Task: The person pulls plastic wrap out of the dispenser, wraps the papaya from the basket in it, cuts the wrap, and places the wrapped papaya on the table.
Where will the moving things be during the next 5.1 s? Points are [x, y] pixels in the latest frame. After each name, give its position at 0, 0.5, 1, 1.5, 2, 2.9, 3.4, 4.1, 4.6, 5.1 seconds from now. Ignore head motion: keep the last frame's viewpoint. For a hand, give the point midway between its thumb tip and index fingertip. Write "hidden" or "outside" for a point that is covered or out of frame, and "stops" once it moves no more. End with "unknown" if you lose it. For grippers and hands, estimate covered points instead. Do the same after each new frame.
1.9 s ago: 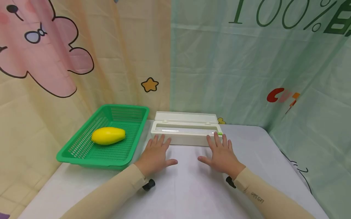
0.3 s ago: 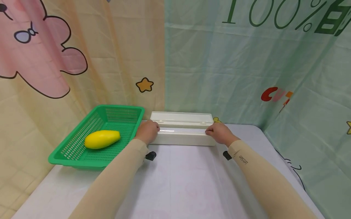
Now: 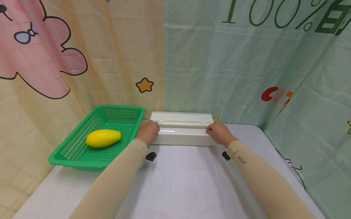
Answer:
clear plastic wrap: [183, 131] [183, 130] [183, 128] [184, 127] [184, 126] [184, 123] [184, 121] [184, 117] [185, 115] [185, 113]
left hand: [156, 130] [156, 127] [156, 124] [157, 123] [157, 121] [155, 118] [154, 113] [150, 106] [148, 102] [146, 97]
right hand: [206, 133] [207, 130] [208, 127] [208, 128] [211, 124] [215, 118] [217, 114] [222, 108] [225, 105] [228, 101]

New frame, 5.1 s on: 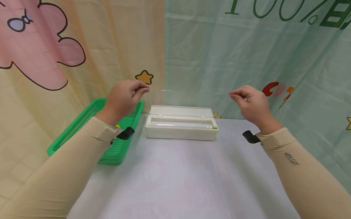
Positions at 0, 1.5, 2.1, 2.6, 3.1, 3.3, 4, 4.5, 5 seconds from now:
clear plastic wrap: [186, 107] [188, 99] [189, 106] [186, 127] [186, 153] [184, 160] [181, 168] [182, 171] [181, 171]
left hand: [147, 90] [140, 74] [135, 85] [140, 117] [151, 151] [153, 158] [155, 178] [151, 186] [145, 173]
right hand: [230, 95] [245, 84] [254, 97] [251, 130] [235, 158] [222, 164] [211, 191] stops

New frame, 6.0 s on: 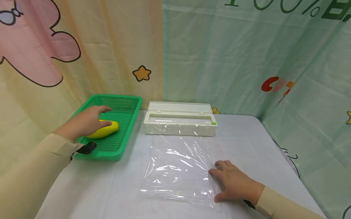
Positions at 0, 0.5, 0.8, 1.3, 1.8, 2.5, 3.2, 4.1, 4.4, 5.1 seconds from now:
yellow papaya: [103, 130] [103, 130] [102, 129] [102, 130] [103, 119] [122, 115] [162, 133] [187, 154] [187, 162] [185, 163]
left hand: [110, 117] [95, 126] [93, 128] [94, 129] [97, 119] [118, 115] [157, 133] [181, 154] [180, 162] [179, 164]

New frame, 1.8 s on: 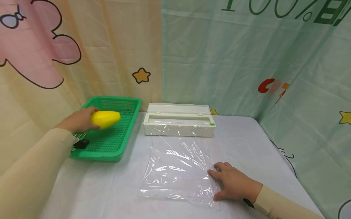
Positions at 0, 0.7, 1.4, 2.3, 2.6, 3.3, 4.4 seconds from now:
yellow papaya: [105, 119] [124, 114] [163, 132] [186, 153] [186, 161] [185, 162] [185, 164]
left hand: [97, 120] [118, 116] [157, 133] [180, 154] [180, 162] [179, 163] [177, 164]

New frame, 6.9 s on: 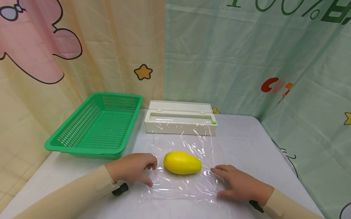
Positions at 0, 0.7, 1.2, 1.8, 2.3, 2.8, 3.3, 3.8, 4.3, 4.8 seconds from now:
yellow papaya: [183, 163] [183, 163] [183, 163] [183, 163] [183, 163] [182, 158] [182, 154] stops
clear plastic wrap: [181, 168] [181, 168] [181, 167] [182, 157] [182, 153] [183, 150] stops
left hand: [151, 180] [142, 194] [143, 188] [143, 176] [146, 162] [148, 150] [148, 151] [150, 155] [151, 153] [158, 144]
right hand: [212, 184] [214, 182] [216, 204] [217, 185] [217, 170] [215, 156] [212, 156] stops

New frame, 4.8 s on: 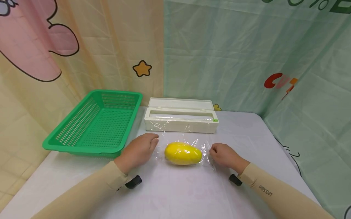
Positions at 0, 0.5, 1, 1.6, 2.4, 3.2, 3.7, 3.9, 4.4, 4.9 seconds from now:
yellow papaya: [183, 153] [183, 152] [183, 151] [183, 150] [183, 146] [182, 140] stops
clear plastic wrap: [183, 148] [183, 147] [182, 145] [183, 144] [182, 141] [182, 136] stops
left hand: [158, 143] [165, 154] [165, 152] [166, 150] [165, 148] [164, 140] [165, 138] stops
right hand: [211, 156] [210, 152] [199, 146] [198, 154] [196, 148] [197, 144] [198, 144] [197, 144] [196, 140] [195, 140]

